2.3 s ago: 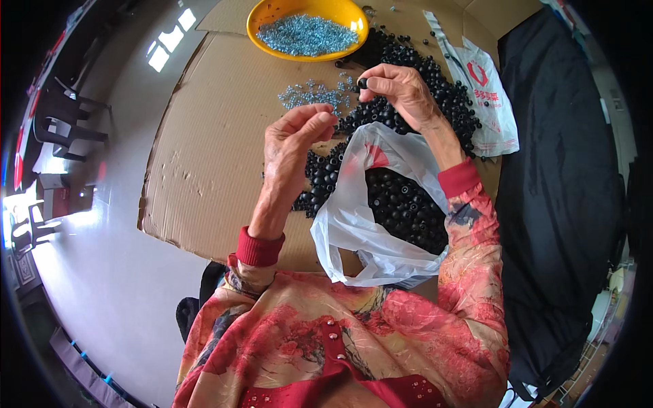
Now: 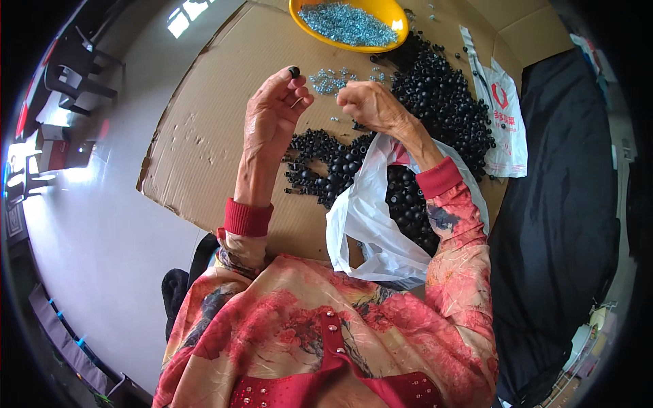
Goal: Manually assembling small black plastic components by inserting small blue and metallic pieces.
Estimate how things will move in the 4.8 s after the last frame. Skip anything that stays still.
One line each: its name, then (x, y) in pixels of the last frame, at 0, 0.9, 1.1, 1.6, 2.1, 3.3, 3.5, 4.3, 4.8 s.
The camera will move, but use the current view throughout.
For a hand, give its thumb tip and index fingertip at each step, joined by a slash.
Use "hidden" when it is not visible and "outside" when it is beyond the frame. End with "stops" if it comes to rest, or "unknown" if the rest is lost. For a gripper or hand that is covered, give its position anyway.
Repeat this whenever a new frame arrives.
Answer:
round black plastic housing: (294, 71) (329, 78) (329, 78) (337, 79) (327, 77) (302, 72) (300, 71) (341, 75) (346, 80)
left hand: (283, 74)/(295, 73) (311, 79)/(330, 77) (315, 78)/(331, 73) (323, 80)/(335, 72) (312, 80)/(328, 75) (287, 76)/(302, 72) (287, 75)/(301, 70) (326, 77)/(342, 70) (329, 81)/(345, 73)
right hand: (350, 106)/(348, 102) (340, 76)/(344, 70) (340, 77)/(342, 73) (344, 78)/(342, 69) (337, 69)/(338, 58) (335, 141)/(335, 139) (340, 122)/(334, 118) (358, 76)/(352, 60) (361, 76)/(356, 66)

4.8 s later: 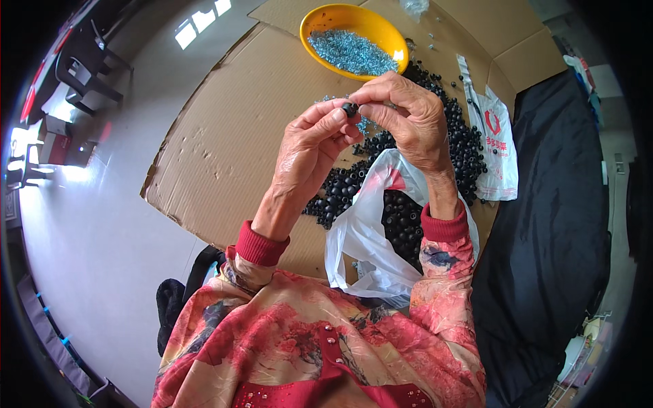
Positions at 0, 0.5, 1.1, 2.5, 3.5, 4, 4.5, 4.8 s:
left hand: (334, 110)/(349, 103) (336, 111)/(349, 103) (340, 110)/(353, 103) (336, 111)/(354, 113) (341, 120)/(350, 111) (337, 113)/(352, 108) (319, 109)/(331, 109) (322, 115)/(331, 114)
right hand: (363, 107)/(359, 98) (360, 108)/(355, 99) (366, 103)/(364, 96) (365, 120)/(368, 96) (360, 126)/(362, 109) (405, 137)/(414, 124) (420, 148)/(419, 145) (385, 118)/(388, 115)

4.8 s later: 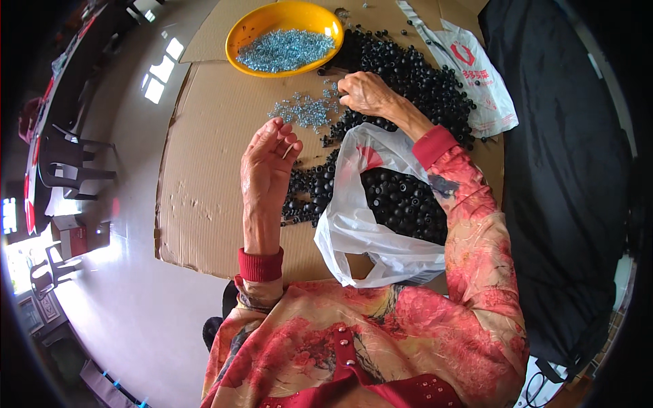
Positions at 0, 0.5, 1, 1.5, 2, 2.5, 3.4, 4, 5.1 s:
round black plastic housing: hidden (322, 115) (307, 125) (311, 128) (329, 149) (301, 130) (288, 116) (286, 117) (248, 116)
left hand: (269, 127)/(279, 122) (310, 124)/(316, 115) (295, 130)/(312, 114) (297, 128)/(315, 124) (316, 145)/(331, 142) (290, 134)/(302, 127) (276, 123)/(290, 117) (277, 125)/(288, 115) (239, 122)/(251, 114)
right hand: (346, 96)/(348, 91) (332, 114)/(325, 107) (317, 131)/(301, 117) (321, 141)/(310, 121) (329, 159)/(327, 143) (347, 75)/(345, 74) (298, 111)/(296, 107) (288, 121)/(289, 112) (303, 154)/(299, 149)

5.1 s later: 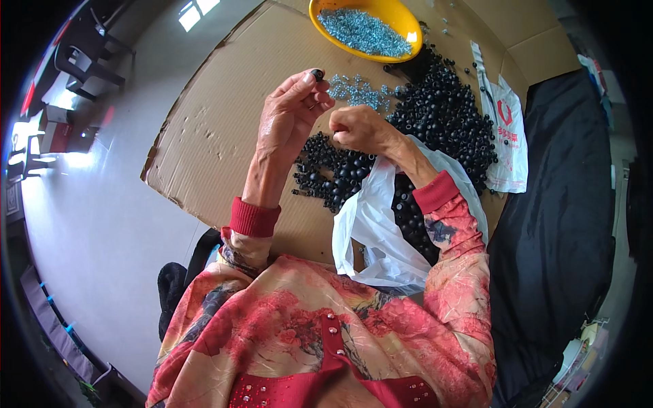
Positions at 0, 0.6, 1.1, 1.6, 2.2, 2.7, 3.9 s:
round black plastic housing: (317, 74) (366, 79) (368, 84) (371, 85) (371, 88) stops
left hand: (306, 75)/(319, 74) (351, 78)/(367, 77) (351, 84)/(368, 77) (356, 88)/(370, 80) (352, 89)/(372, 89) stops
right hand: (338, 135)/(336, 128) (381, 90)/(391, 75) (376, 92)/(389, 73) (385, 91)/(387, 77) (389, 81)/(385, 75) (390, 82)/(389, 76) (381, 101)/(390, 86)

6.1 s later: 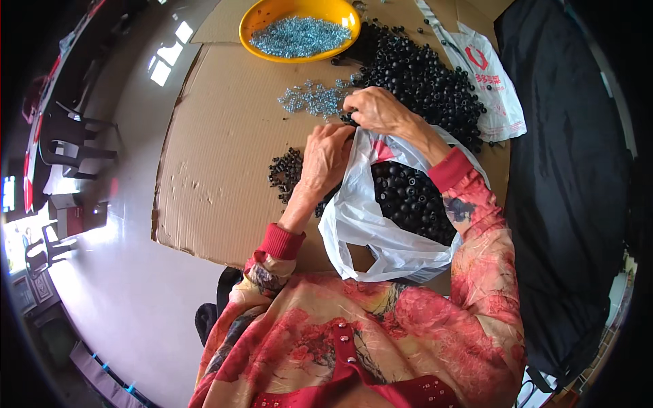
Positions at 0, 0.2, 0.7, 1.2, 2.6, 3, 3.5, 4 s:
round black plastic housing: hidden hidden (331, 117) (309, 164) (239, 149) (236, 145) (247, 135) (298, 128)
small blue and metal piece: hidden hidden hidden hidden hidden hidden (269, 131) (298, 129)
left hand: (347, 144)/(349, 131) (348, 148)/(350, 134) (322, 121)/(332, 110) (291, 160)/(316, 143) (233, 154)/(240, 149) (229, 151)/(238, 145) (237, 142)/(252, 131) (288, 134)/(307, 126)
right hand: (355, 113)/(352, 111) (354, 112)/(350, 107) (336, 122)/(339, 114) (314, 184)/(296, 166) (337, 110)/(334, 109) (328, 113)/(326, 109) (276, 134)/(274, 129) (309, 131)/(299, 124)

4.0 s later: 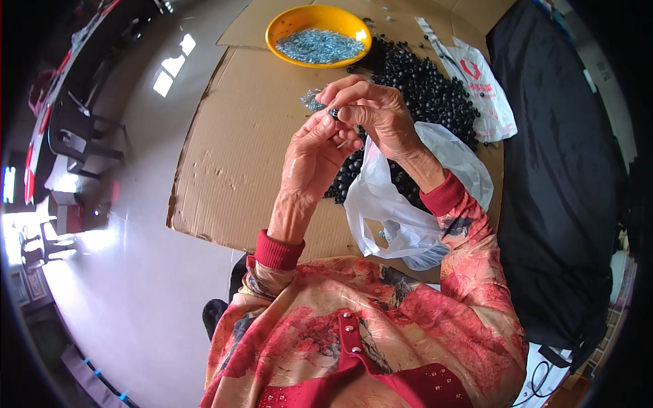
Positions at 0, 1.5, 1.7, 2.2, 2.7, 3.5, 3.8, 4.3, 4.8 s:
round black plastic housing: (334, 113) (303, 97) (304, 96) (334, 100) (333, 95) (336, 88) (334, 93) stops
small black plastic insert: hidden hidden hidden (345, 95) (350, 81) (341, 80) (339, 85) stops
left hand: (325, 118)/(340, 113) (293, 102)/(307, 96) (292, 101)/(307, 95) (325, 103)/(338, 98) (324, 99)/(336, 92) (325, 93)/(337, 87) (318, 95)/(332, 93) stops
right hand: (345, 114)/(337, 108) (353, 139)/(354, 139) (349, 123)/(349, 119) (353, 100)/(349, 90) (356, 86)/(348, 79) (347, 85)/(340, 75) (345, 91)/(339, 81) (346, 86)/(341, 79) (346, 89)/(338, 85)

